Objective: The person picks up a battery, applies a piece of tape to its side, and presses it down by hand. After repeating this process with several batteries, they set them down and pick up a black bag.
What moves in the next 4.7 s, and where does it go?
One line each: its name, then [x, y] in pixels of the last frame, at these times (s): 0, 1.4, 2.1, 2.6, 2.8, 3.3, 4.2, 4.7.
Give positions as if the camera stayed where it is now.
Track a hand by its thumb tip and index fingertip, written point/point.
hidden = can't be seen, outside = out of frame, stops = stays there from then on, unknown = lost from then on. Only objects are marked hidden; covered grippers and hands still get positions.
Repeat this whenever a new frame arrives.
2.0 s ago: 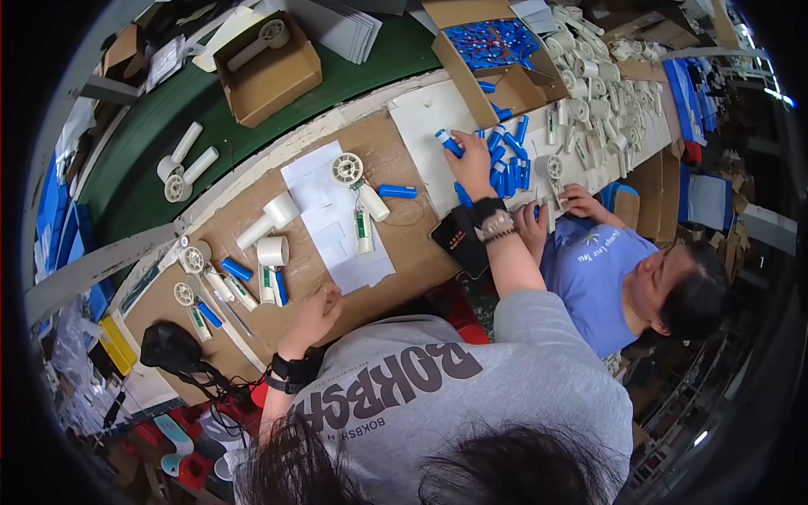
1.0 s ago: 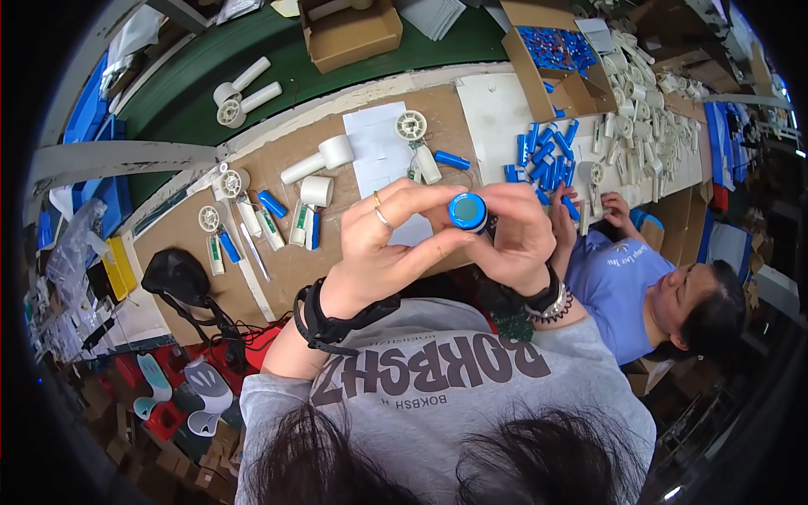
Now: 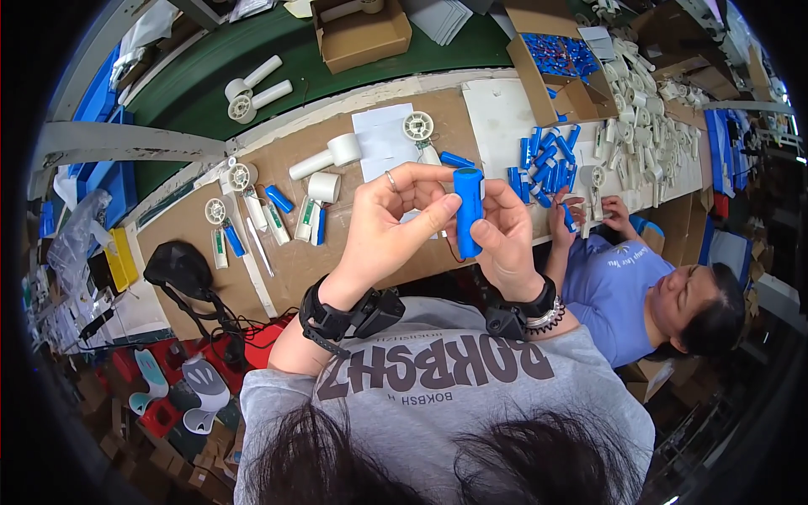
blue battery with white tape: [468, 213] [456, 214] [460, 218] [520, 154] [564, 119] [582, 115] [503, 162] [503, 168]
left hand: [453, 202]/[455, 176] [438, 227]/[436, 222] [443, 233]/[441, 229] [451, 309]/[465, 281] [457, 294]/[468, 263] [333, 304]/[322, 311] [331, 302]/[329, 294] [333, 329]/[332, 323]
right hand: [478, 224]/[470, 184] [458, 215]/[464, 193] [458, 218]/[464, 199] [529, 148]/[531, 136] [580, 114]/[581, 104] [587, 107]/[591, 93] [497, 161]/[503, 147] [461, 177]/[462, 164]

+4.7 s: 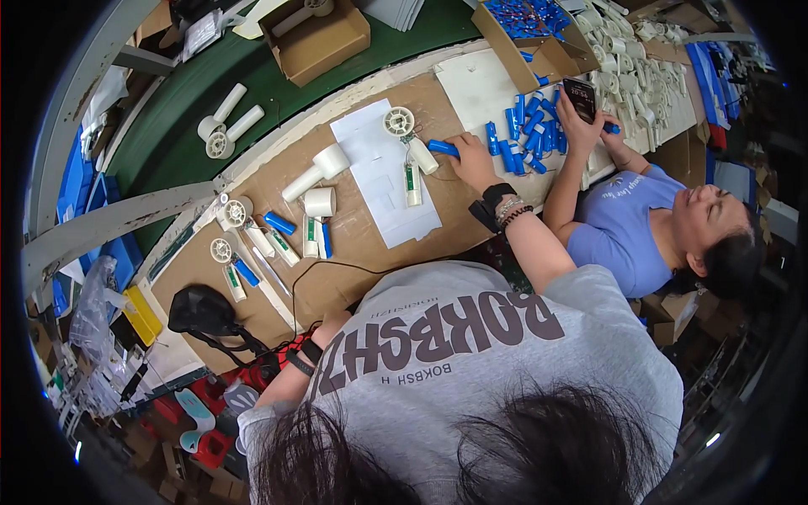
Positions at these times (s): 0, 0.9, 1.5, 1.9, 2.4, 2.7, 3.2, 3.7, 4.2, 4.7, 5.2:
blue battery wired to a fan: [443, 148] [441, 161] [433, 156] [432, 153] [432, 151] [432, 149] [436, 145] [439, 154] [429, 158] [435, 158] [435, 152]
left hand: [359, 329]/[357, 323] [399, 203]/[391, 188] [412, 175]/[399, 159] [412, 171]/[399, 154] [389, 136]/[392, 100] [384, 132]/[400, 106] [389, 135]/[395, 108] [390, 140]/[395, 111] unknown
right hand: [452, 155]/[450, 142] [447, 170]/[449, 161] [443, 163]/[441, 165] [442, 161]/[445, 157] [441, 157]/[446, 152] [444, 157]/[446, 151] [452, 152]/[450, 149] [457, 157]/[450, 161] [446, 162]/[440, 161] [447, 164]/[446, 156] [444, 161]/[450, 153]

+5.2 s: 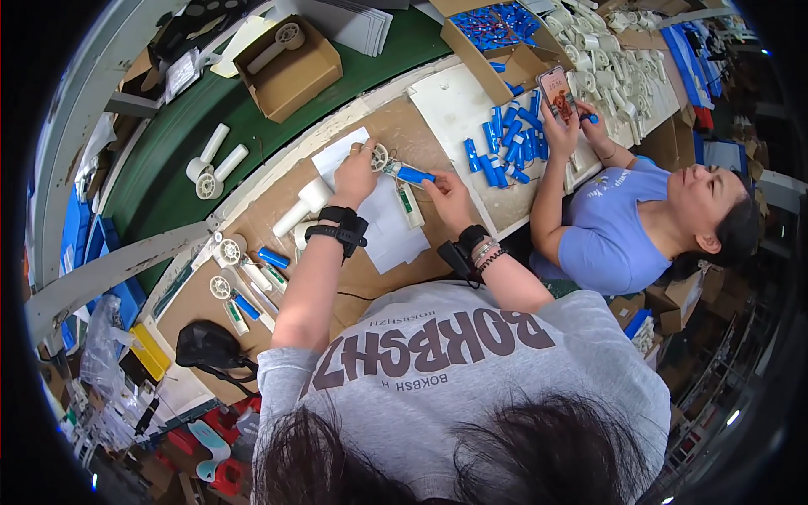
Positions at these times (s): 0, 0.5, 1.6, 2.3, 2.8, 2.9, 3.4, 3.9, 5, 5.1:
blue battery wired to a fan: [415, 175] [415, 177] [432, 176] stops
open white fan housing: [381, 159] [381, 162] [393, 154] stops
left hand: [377, 170]/[375, 141] [376, 172]/[375, 143] [392, 185]/[381, 151] [278, 226]/[268, 220] [330, 259]/[314, 260] [328, 267]/[314, 268] [322, 260]/[308, 262] [304, 264]/[302, 270] [311, 239]/[308, 244] [312, 236]/[309, 241]
right hand: [427, 183]/[431, 174] [417, 186]/[423, 179] [448, 178]/[447, 169] [458, 181]/[468, 162] [441, 196]/[443, 186] [432, 204]/[433, 193] [434, 194]/[432, 186] [558, 146]/[567, 137] [511, 84]/[511, 84] [512, 85]/[513, 86]

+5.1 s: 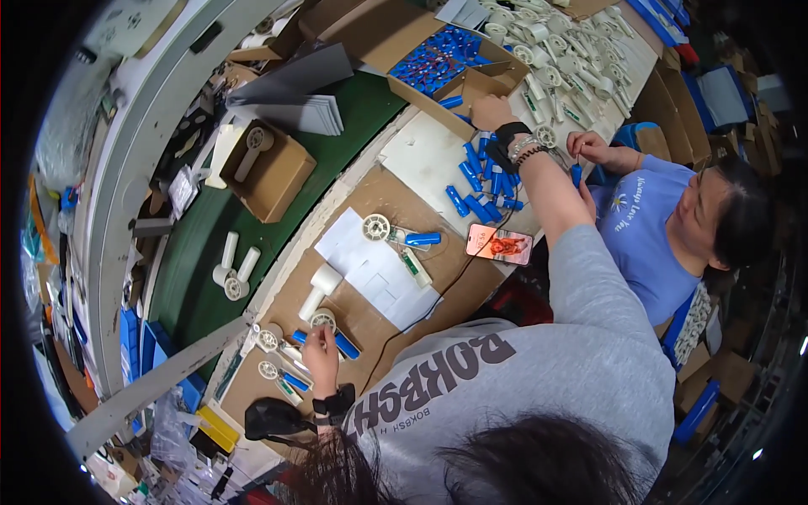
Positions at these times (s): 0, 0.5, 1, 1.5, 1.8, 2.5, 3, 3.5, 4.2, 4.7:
blue battery with loose wires: hidden [472, 98] [385, 285] [383, 307] [376, 315] [388, 329] [399, 319] [399, 322] [380, 335] [384, 333]
white tape backing sheet: [390, 280] [390, 280] [390, 280] [390, 280] [390, 280] [390, 280] [390, 280] [388, 287] [378, 297] [374, 306]
left hand: [327, 328]/[326, 331] [348, 307]/[345, 300] [400, 290]/[400, 269] [378, 300]/[394, 296] [373, 306]/[381, 305] [385, 319]/[393, 317] [392, 311]/[402, 307] [389, 313]/[403, 306] [369, 323]/[379, 321] [377, 319]/[386, 321]
right hand: [475, 117]/[478, 116] [470, 91]/[469, 86] [395, 247]/[382, 247] [420, 297]/[410, 286] [436, 295]/[431, 288] [421, 298]/[413, 291] [426, 299]/[418, 293] [436, 297]/[431, 292] [424, 307]/[415, 292] [409, 325]/[396, 317]

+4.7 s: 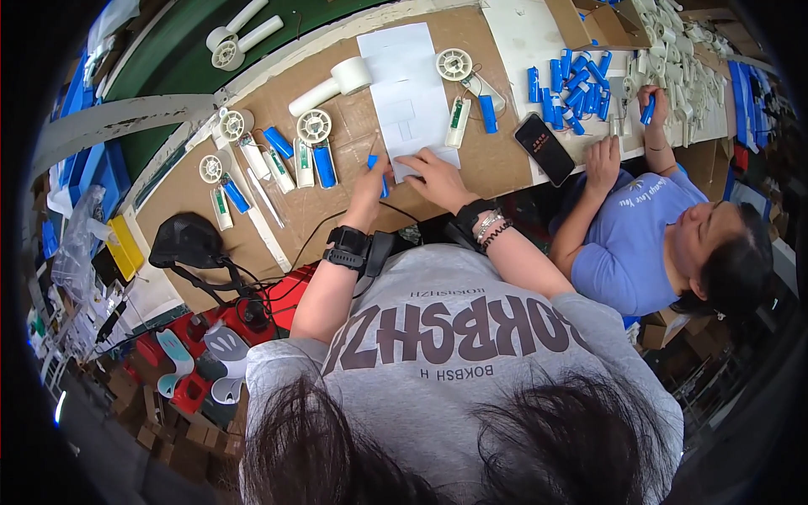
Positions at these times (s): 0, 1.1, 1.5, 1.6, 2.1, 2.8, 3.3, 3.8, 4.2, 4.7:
blue battery with loose wires: [377, 175] [371, 164] [368, 164] [363, 164] [362, 153] [367, 151] [378, 143] [382, 141] [382, 143] [378, 137]
small white tape strip: hidden hidden [395, 173] [400, 172] [417, 168] [415, 186] [398, 182] [400, 174] [398, 175] [400, 163]
white tape backing sheet: [414, 120] [410, 120] [408, 119] [420, 101] stops
left hand: [380, 154]/[386, 163] [391, 164]/[384, 170] [385, 158]/[379, 166] [378, 155]/[374, 165] [330, 118]/[365, 127] [300, 98]/[350, 125] [318, 87]/[363, 119] [332, 86]/[372, 119] [332, 88]/[370, 123] [324, 90]/[365, 119]
right hand: [412, 179]/[403, 162] [403, 176]/[401, 172] [408, 181]/[408, 177] [411, 180]/[412, 177] [434, 159]/[430, 160] [432, 181]/[435, 146] [421, 175]/[442, 148] [422, 166]/[444, 141] [418, 166]/[439, 143] [426, 159]/[433, 138]

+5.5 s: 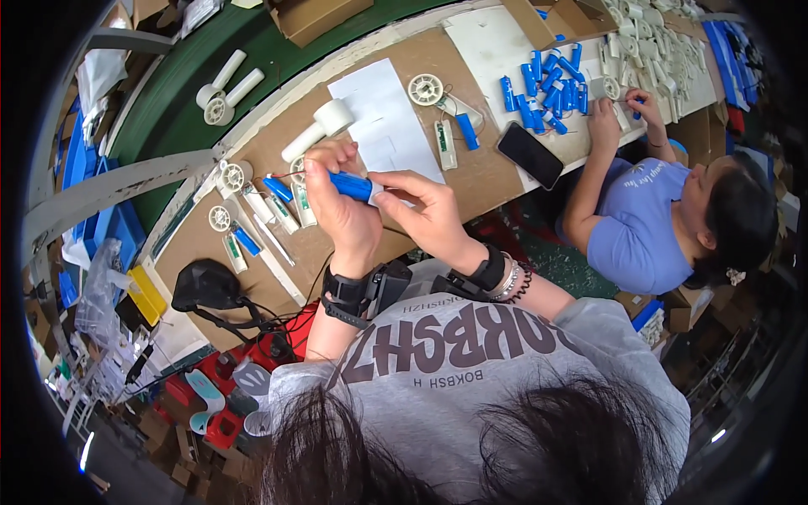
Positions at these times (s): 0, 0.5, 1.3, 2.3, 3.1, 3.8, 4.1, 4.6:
blue battery with loose wires: [353, 187] [364, 181] [400, 163] [436, 176] [474, 159] [473, 163] [471, 163] [498, 144]
small white tape strip: [376, 193] [387, 188] [418, 174] hidden hidden hidden hidden hidden
left hand: [302, 165]/[333, 172] [324, 160]/[354, 159] [367, 133]/[395, 140] [426, 160]/[431, 162] [472, 450]/[527, 408] outside outside outside/[563, 480]
right hand: [382, 202]/[373, 177] [385, 201]/[377, 177] [416, 182]/[407, 171] [448, 192]/[437, 186] [480, 177]/[474, 173] [480, 178]/[475, 173] [479, 180]/[474, 175] [497, 162]/[492, 155]

